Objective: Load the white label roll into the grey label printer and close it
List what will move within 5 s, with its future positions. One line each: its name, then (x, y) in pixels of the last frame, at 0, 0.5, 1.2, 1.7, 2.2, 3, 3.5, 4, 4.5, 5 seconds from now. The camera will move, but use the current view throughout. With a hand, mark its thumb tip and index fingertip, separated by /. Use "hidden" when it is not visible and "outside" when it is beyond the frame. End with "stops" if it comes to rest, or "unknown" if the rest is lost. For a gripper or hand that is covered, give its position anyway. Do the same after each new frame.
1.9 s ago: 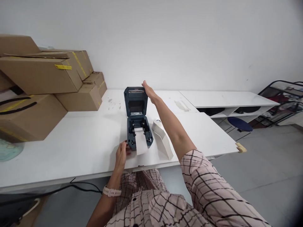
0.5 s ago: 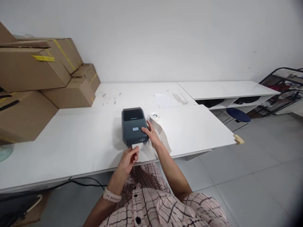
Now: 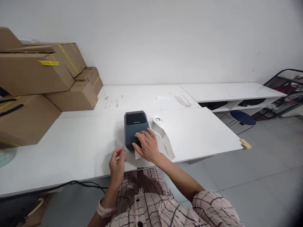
large white label roll: (157, 122) (157, 122) (157, 122) (157, 122) (157, 122) (139, 120) (135, 127) stops
small thin paper roll: (136, 130) (136, 130) (135, 130) (186, 128) (167, 131) stops
left hand: (125, 150)/(124, 148) (118, 123)/(117, 116) (128, 131)/(124, 120) (128, 131)/(126, 121) (127, 131)/(122, 120) (127, 132)/(122, 120) (127, 131)/(122, 120) (128, 129)/(123, 123) (133, 134)/(125, 126) (135, 145)/(123, 136)
right hand: (134, 143)/(133, 137) (156, 116)/(153, 109) (134, 131)/(133, 132) (185, 131)/(175, 126) (171, 135)/(166, 126) (144, 130)/(139, 121) (137, 133)/(131, 124) (139, 152)/(134, 143) (139, 153)/(134, 144) (144, 82)/(142, 80)

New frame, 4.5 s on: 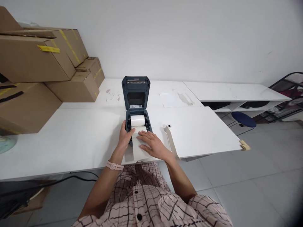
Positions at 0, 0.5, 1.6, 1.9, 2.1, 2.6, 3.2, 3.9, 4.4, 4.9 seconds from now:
grey label printer: (138, 120) (138, 122) (139, 124) (140, 126) (139, 127) (139, 126) (140, 124) (138, 124) stops
large white label roll: (138, 120) (138, 120) (138, 120) (138, 120) (138, 120) (138, 120) (138, 120) (138, 120) (138, 119) (158, 115)
left hand: (135, 128)/(127, 120) (137, 139)/(124, 129) (134, 136)/(122, 129) (142, 151)/(140, 153) (141, 152)/(139, 157) (128, 136)/(125, 130) (114, 128)/(124, 120) (129, 125)/(127, 122) stops
right hand: (140, 147)/(136, 138) (149, 74)/(146, 72) (148, 130)/(151, 120) (149, 130)/(150, 121) (146, 133)/(143, 126) (142, 140)/(143, 129) (154, 128)/(154, 117) (132, 113)/(129, 97) (141, 126)/(132, 106) (158, 118)/(157, 105)

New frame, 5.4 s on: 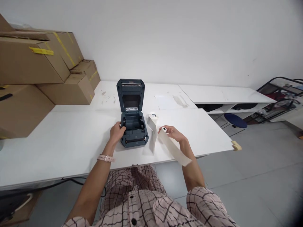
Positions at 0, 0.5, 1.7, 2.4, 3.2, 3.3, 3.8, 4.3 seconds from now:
small thin paper roll: (163, 131) (131, 127) (133, 127) stops
left hand: (124, 128)/(123, 124) (125, 128)/(124, 124) (134, 143)/(122, 132) (130, 129)/(122, 124) (141, 151)/(138, 158) (140, 151)/(137, 158) (119, 137)/(120, 131) (124, 118)/(119, 113)
right hand: (164, 136)/(159, 131) (133, 128)/(128, 124) (145, 94)/(147, 86) (141, 131)/(146, 121) (144, 131)/(142, 126) (143, 132)/(137, 129) (140, 135)/(140, 127) (147, 101)/(149, 96)

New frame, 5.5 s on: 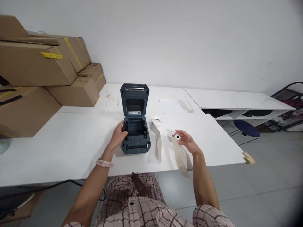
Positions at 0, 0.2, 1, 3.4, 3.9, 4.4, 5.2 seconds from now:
large white label roll: (156, 124) (156, 124) (137, 121) (136, 128) stops
right hand: (177, 141)/(176, 132) (177, 142)/(175, 131) (138, 132)/(133, 119) unknown

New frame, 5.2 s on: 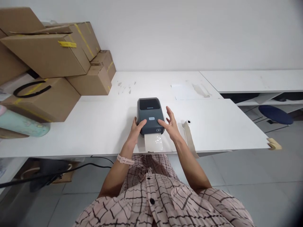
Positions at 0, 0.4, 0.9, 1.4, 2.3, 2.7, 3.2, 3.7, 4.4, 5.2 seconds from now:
large white label roll: (149, 112) (149, 112) (149, 112) (149, 112) (149, 112) (149, 112) (149, 112) (147, 113) (171, 112) (171, 113)
small thin paper roll: (187, 124) (187, 124) (187, 124) (187, 124) (187, 124) (187, 124) (187, 124) (187, 124) (187, 124) (160, 117)
left hand: (145, 119)/(137, 114) (145, 122)/(142, 117) (157, 141)/(154, 146) (137, 128)/(137, 123) (138, 125)/(138, 119) (134, 118)/(136, 111) (141, 117)/(139, 114) stops
right hand: (159, 120)/(166, 107) (159, 121)/(164, 111) (159, 122)/(159, 114) (152, 128)/(152, 120) (165, 122)/(164, 114) (169, 116)/(167, 106) (153, 74)/(162, 59) (147, 120)/(139, 104) (172, 117)/(168, 103) unknown

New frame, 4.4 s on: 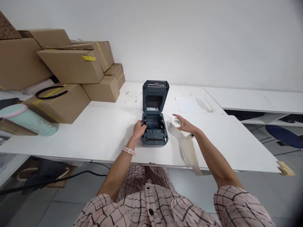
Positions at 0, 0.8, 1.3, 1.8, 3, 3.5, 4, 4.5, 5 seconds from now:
small thin paper roll: (191, 136) (164, 128) (152, 124) (153, 127) (153, 127) (153, 127) hidden hidden hidden
left hand: (145, 126)/(145, 122) (145, 126)/(145, 122) (145, 126)/(145, 122) (147, 125)/(145, 122) (151, 126)/(146, 119) (155, 138)/(143, 126) (142, 125)/(136, 119) (151, 131)/(146, 125) (159, 151)/(156, 155)

